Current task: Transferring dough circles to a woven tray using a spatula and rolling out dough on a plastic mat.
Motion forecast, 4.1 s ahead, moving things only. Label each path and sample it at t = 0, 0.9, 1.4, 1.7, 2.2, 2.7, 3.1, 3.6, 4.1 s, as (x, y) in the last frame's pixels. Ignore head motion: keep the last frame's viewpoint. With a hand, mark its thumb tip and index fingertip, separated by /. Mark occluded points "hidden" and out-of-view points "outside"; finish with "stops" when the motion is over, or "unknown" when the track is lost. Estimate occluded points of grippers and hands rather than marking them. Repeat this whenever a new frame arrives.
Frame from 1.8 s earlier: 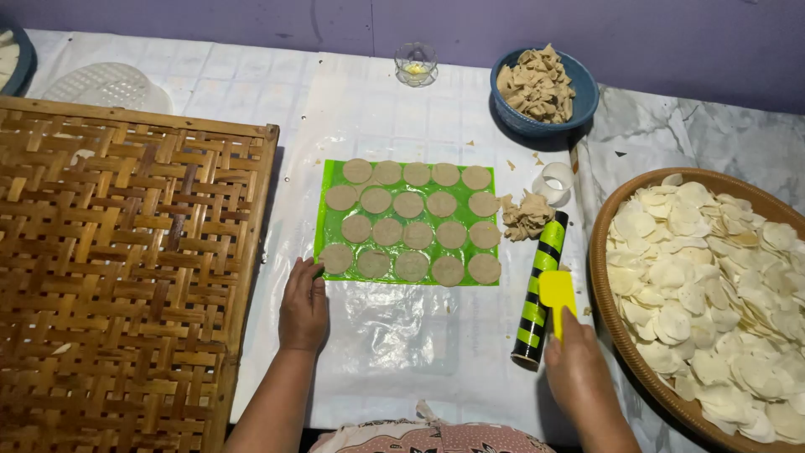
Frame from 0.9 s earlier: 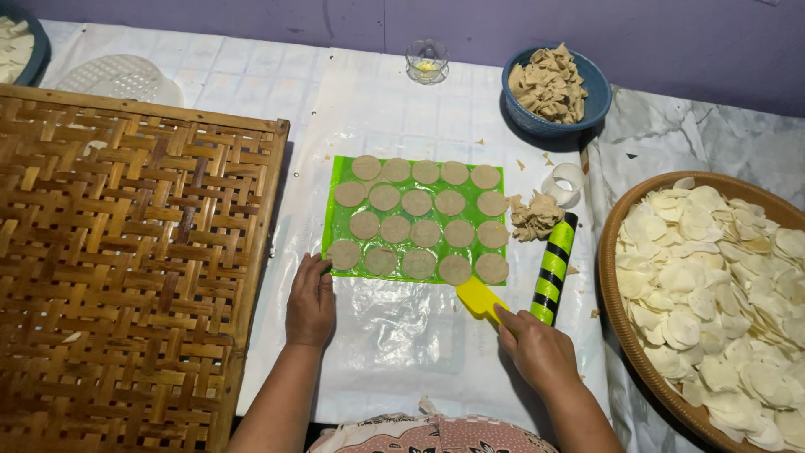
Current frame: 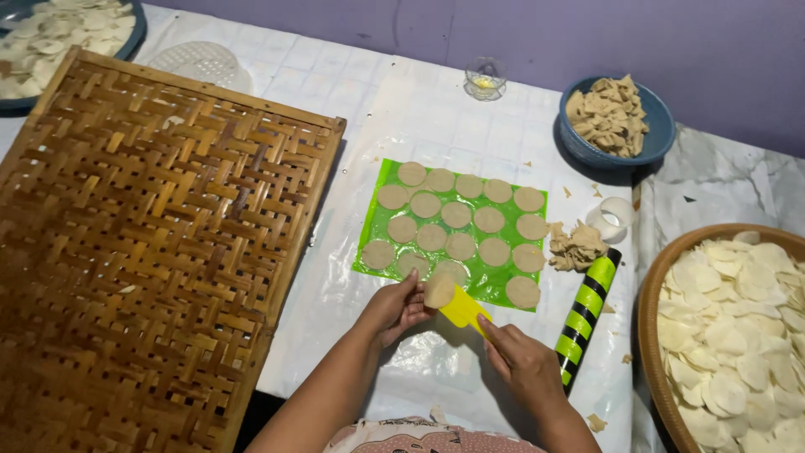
yellow spatula: (468, 313) (428, 303) (436, 304) (430, 294) (495, 284) (503, 272) (449, 280) (430, 285) (446, 292)
beige dough circle: (439, 291) (328, 146) (324, 129) stops
beige dough circle: (494, 252) (494, 252) (494, 252) (494, 252) (494, 252) (494, 252) (431, 266) (314, 182) (322, 161)
left hand: (413, 271)/(426, 291) (317, 143)/(318, 137) (310, 121)/(313, 123) (308, 122)/(311, 125) (370, 179)/(367, 155) (409, 267)/(415, 250) (413, 247)/(426, 264) (304, 180)/(304, 174) (307, 151)/(308, 152)
right hand: (491, 345)/(480, 317) (448, 335)/(444, 314) (453, 336)/(450, 314) (449, 329)/(446, 307) (500, 317)/(506, 298) (504, 300)/(509, 284) (463, 318)/(459, 289) (447, 321)/(445, 296) (463, 325)/(461, 304)

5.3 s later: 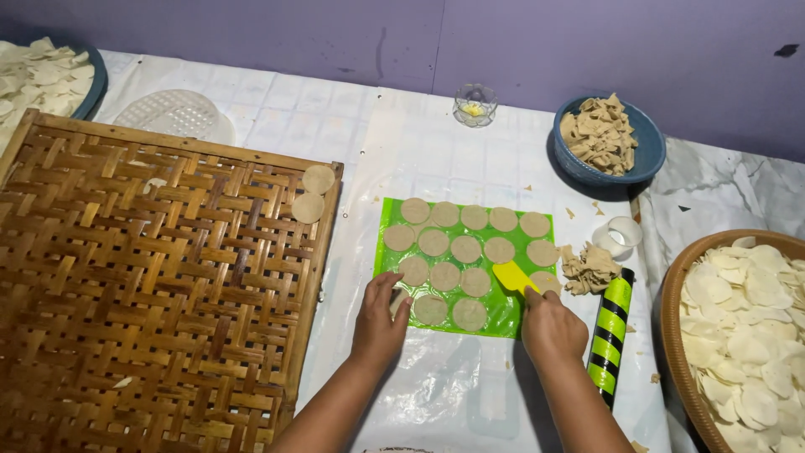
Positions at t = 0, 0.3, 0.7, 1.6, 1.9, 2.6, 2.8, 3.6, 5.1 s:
yellow spatula: (517, 282) (516, 275) (454, 304) (458, 313) (462, 312) (504, 274) (504, 269) (492, 266) (460, 313)
beige dough circle: (499, 250) (497, 252) (424, 285) (292, 190) (283, 188) stops
beige dough circle: (465, 249) (465, 249) (465, 249) (465, 249) (465, 249) (465, 249) (465, 249) (465, 251) (295, 227)
left hand: (411, 303)/(403, 277) (421, 290)/(426, 282) (406, 275)/(414, 282) (277, 188)/(281, 184) (269, 183)/(270, 181) (382, 274)/(368, 242) (400, 305)/(391, 279) (393, 309)/(393, 291) (280, 227)/(273, 202)
right hand: (532, 307)/(527, 294) (525, 307)/(524, 290) (478, 336)/(469, 309) (481, 348)/(475, 324) (484, 348)/(480, 324) (517, 303)/(518, 287) (519, 296)/(518, 280) (507, 292)/(506, 277) (486, 348)/(480, 322)

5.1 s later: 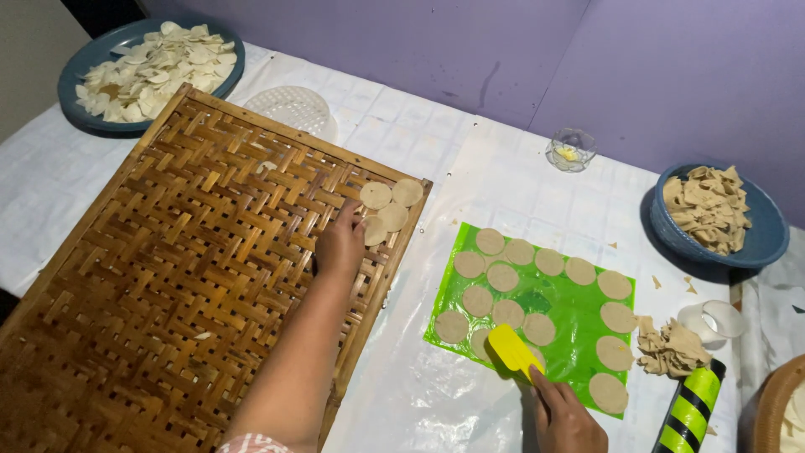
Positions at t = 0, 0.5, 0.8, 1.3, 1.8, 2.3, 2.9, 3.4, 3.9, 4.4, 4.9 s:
yellow spatula: (517, 354) (555, 353) (585, 365) (569, 361) (550, 358) (507, 360) (524, 359) (548, 355) (578, 391) (564, 392) (549, 386)
beige dough circle: (372, 230) (359, 218) stops
beige dough circle: (538, 328) (538, 328) (538, 328) (538, 328) (518, 324) (473, 329) (387, 257) (377, 239) stops
left hand: (361, 229)/(360, 204) (341, 217)/(345, 191) (365, 225)/(355, 195) (470, 355)/(480, 328) (473, 317)/(491, 335) (462, 324)/(463, 321) (379, 250)/(380, 245) (366, 234)/(363, 224) (417, 279)/(420, 267) (465, 358)/(471, 351) (474, 335)/(498, 365)
right hand: (539, 398)/(537, 369) (573, 402)/(572, 377) (600, 411)/(603, 388) (585, 399)/(585, 380) (565, 401)/(562, 373) (524, 405)/(523, 375) (542, 403)/(542, 378) (565, 403)/(565, 378) (598, 434)/(594, 414) (584, 432)/(584, 414) (574, 437)/(568, 407)

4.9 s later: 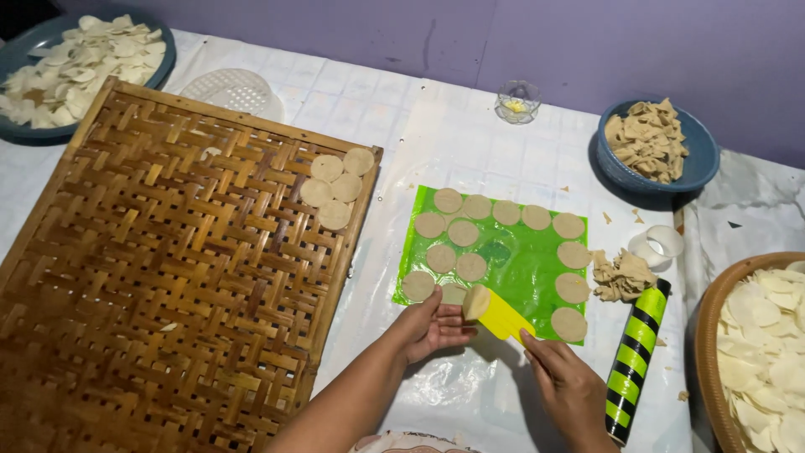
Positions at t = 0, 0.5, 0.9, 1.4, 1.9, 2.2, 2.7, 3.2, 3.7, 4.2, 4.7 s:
yellow spatula: (507, 320) (476, 313) (492, 314) (496, 312) (512, 294) (494, 290) (476, 282) (430, 287) (447, 287) (469, 286) (483, 313)
beige dough circle: (475, 303) (436, 292) (374, 257) (304, 218) (296, 214) stops
beige dough circle: (470, 267) (470, 267) (470, 267) (470, 267) (470, 267) (470, 267) (454, 264) (374, 251) (285, 199) (273, 191) (276, 192)
left hand: (437, 287)/(463, 312) (426, 290)/(427, 285) (318, 233)/(318, 227) (291, 208)/(292, 205) (277, 205)/(281, 201) (300, 222)/(302, 213) (399, 266)/(412, 268) (347, 248)/(350, 243) (269, 194)/(271, 192) (254, 184)/(257, 184) (320, 216)/(313, 198)
right hand: (533, 362)/(524, 335) (499, 352)/(496, 327) (515, 350)/(512, 330) (517, 348)/(515, 328) (527, 326)/(526, 309) (511, 319)/(511, 306) (495, 318)/(490, 295) (457, 323)/(448, 297) (470, 321)/(464, 301) (490, 324)/(487, 304) (508, 344)/(503, 326)

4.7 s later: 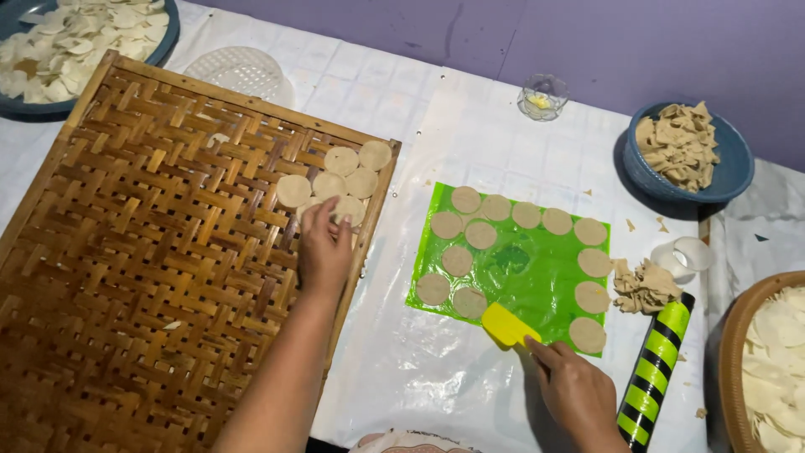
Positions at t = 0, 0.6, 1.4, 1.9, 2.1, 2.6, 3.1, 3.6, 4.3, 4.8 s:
yellow spatula: (512, 330) (506, 322) (488, 311) (499, 316) (503, 315) (514, 294) (510, 264) (487, 274) (442, 286) (469, 287)
beige dough circle: (469, 302) (473, 298) (380, 235) (318, 171) (310, 170) stops
beige dough circle: (481, 234) (481, 234) (481, 234) (481, 234) (481, 234) (481, 234) (481, 234) (463, 250) (334, 189) (324, 148)
left hand: (344, 220)/(337, 200) (430, 287)/(437, 292) (364, 232)/(363, 209) (305, 165)/(307, 143) (290, 164)/(292, 145) (296, 171)/(281, 137) (422, 284)/(425, 265) (421, 269)/(431, 268) (318, 191)/(323, 186) (306, 138)/(311, 137)
right hand: (538, 365)/(532, 345) (530, 360)/(522, 334) (513, 353)/(509, 328) (521, 357)/(519, 334) (523, 356)/(522, 336) (532, 331)/(533, 311) (530, 295)/(523, 278) (503, 310)/(500, 288) (468, 323)/(460, 299) (490, 323)/(486, 302)

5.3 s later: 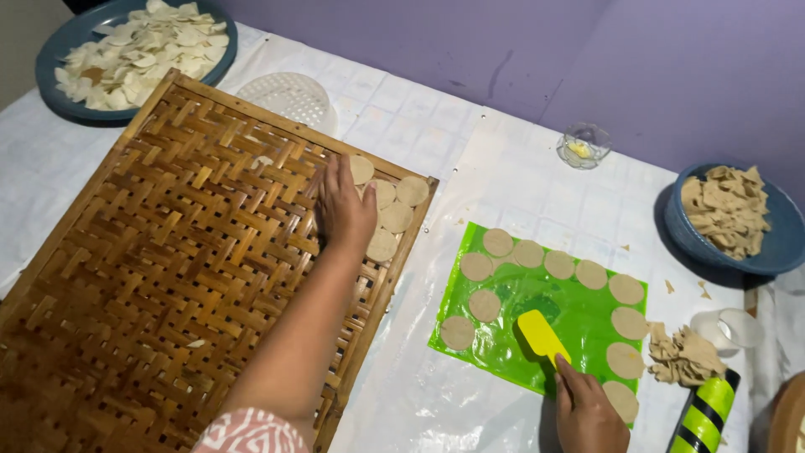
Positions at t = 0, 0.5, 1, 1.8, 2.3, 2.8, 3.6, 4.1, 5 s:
yellow spatula: (545, 338) (516, 341) (490, 357) (485, 332) (507, 320) (489, 296) (443, 314) (471, 319) (491, 359)
beige dough circle: (484, 305) (484, 305) (457, 322) (322, 252) (311, 248) stops
beige dough circle: (477, 266) (477, 266) (477, 266) (477, 266) (477, 266) (477, 266) (372, 258) (294, 221) (293, 226)
left hand: (371, 185)/(343, 154) (451, 332)/(443, 298) (446, 322)/(451, 320) (308, 253)/(309, 248) (308, 248)/(288, 221) (403, 309)/(398, 288) (353, 266)/(355, 258) (279, 221)/(280, 219) (401, 304)/(398, 285)
right hand: (562, 383)/(562, 360) (538, 381)/(532, 357) (514, 397)/(506, 368) (507, 375)/(503, 351) (523, 359)/(523, 338) (503, 331)/(496, 311) (467, 357)/(462, 330) (491, 357)/(490, 335) (519, 399)/(509, 375)

